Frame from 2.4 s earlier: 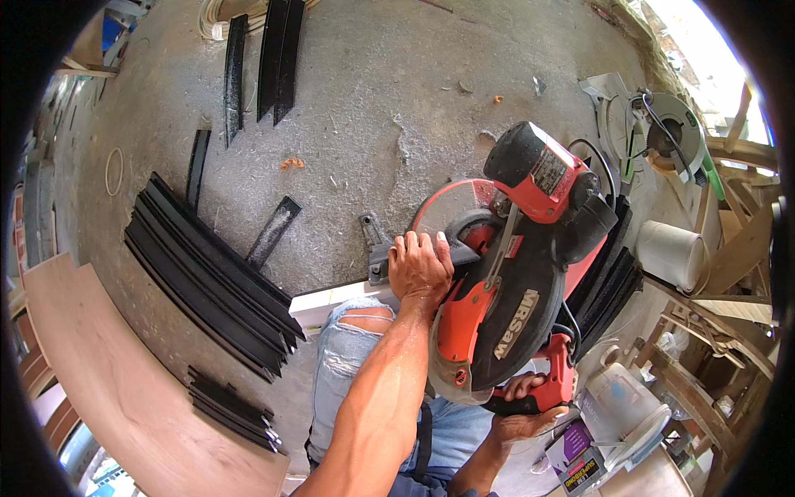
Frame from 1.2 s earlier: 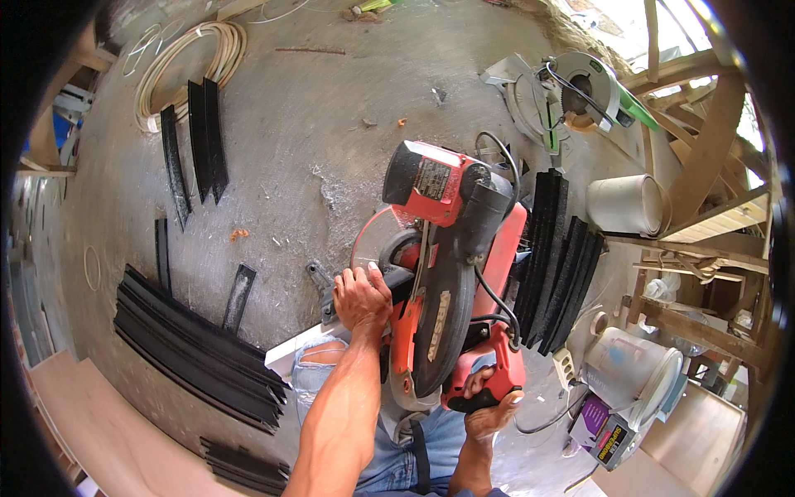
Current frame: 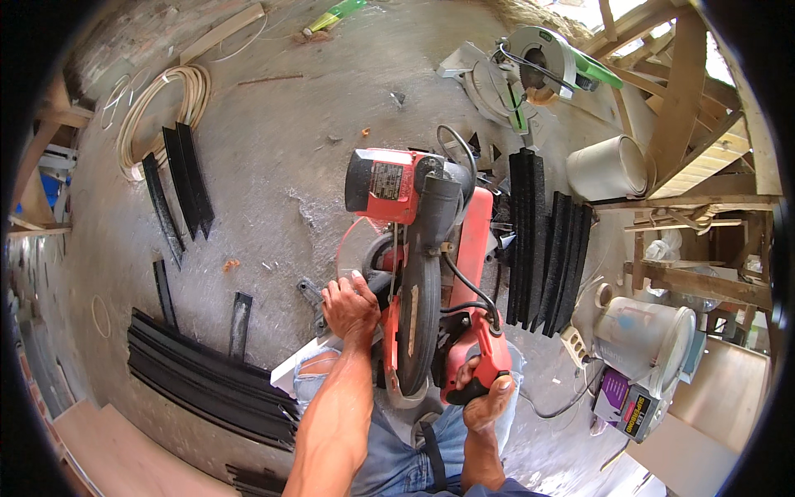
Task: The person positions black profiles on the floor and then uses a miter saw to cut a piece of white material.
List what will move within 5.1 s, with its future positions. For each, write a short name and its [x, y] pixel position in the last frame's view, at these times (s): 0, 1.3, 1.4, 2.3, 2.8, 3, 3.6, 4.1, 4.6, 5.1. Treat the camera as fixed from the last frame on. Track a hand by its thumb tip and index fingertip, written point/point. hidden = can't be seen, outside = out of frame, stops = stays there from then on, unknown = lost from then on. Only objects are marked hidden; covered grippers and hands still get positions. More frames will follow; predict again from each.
right hand: [510, 384]/[471, 360] [531, 380]/[486, 362] [531, 381]/[485, 362] [528, 382]/[485, 361] [526, 383]/[483, 359] [528, 383]/[485, 358] [515, 380]/[478, 359] stops

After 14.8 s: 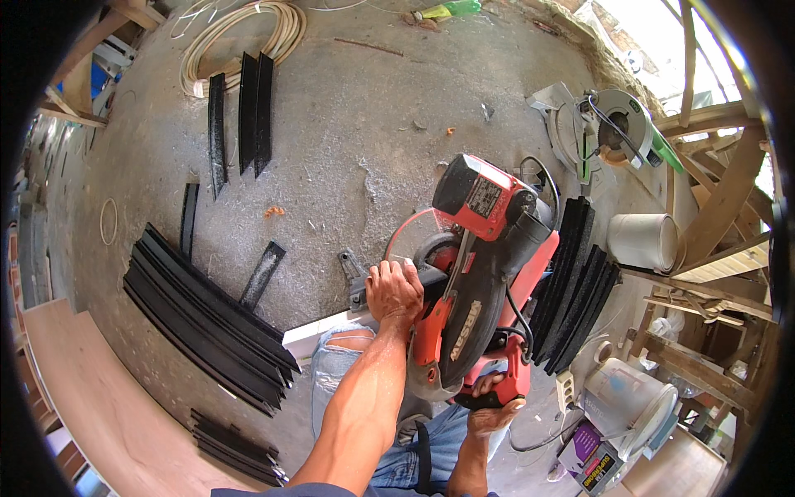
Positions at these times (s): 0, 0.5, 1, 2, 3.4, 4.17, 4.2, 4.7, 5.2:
right hand: [524, 409]/[495, 376] [525, 407]/[494, 375] [524, 399]/[490, 373] [525, 395]/[493, 366] [521, 393]/[490, 368] [521, 394]/[488, 369] [521, 394]/[488, 369] [521, 395]/[487, 370] [516, 398]/[485, 369]

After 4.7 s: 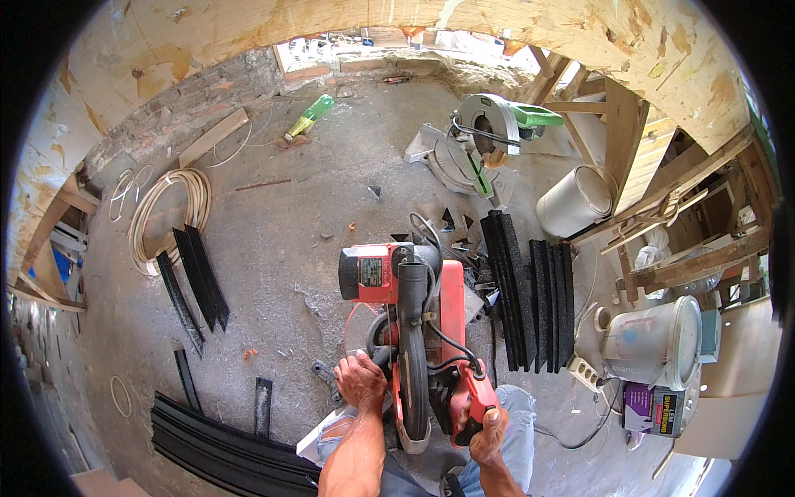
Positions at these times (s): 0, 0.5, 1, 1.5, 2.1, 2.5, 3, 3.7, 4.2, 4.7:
right hand: [499, 411]/[465, 405] [496, 416]/[464, 405] [492, 420]/[462, 409] stops

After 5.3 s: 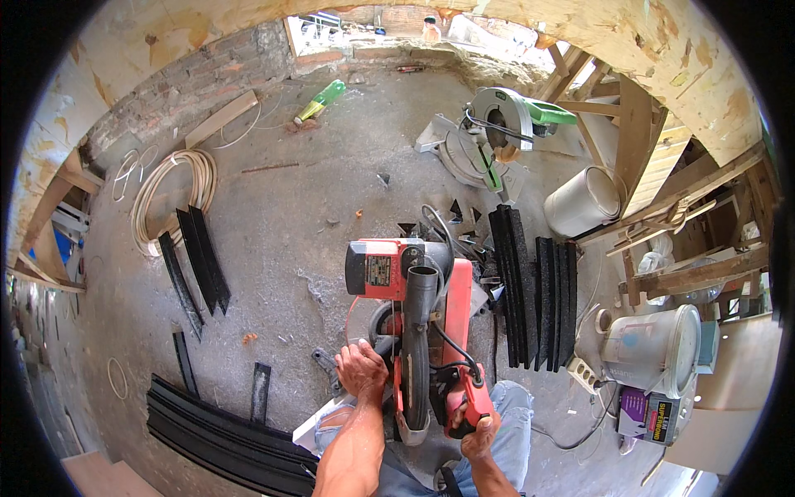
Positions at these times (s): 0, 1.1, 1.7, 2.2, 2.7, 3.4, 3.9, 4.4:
right hand: [490, 421]/[462, 408] [491, 421]/[463, 409] [501, 427]/[470, 409] [502, 425]/[472, 408] [500, 427]/[469, 409] [511, 414]/[476, 402] [530, 390]/[489, 383] [539, 359]/[494, 361]

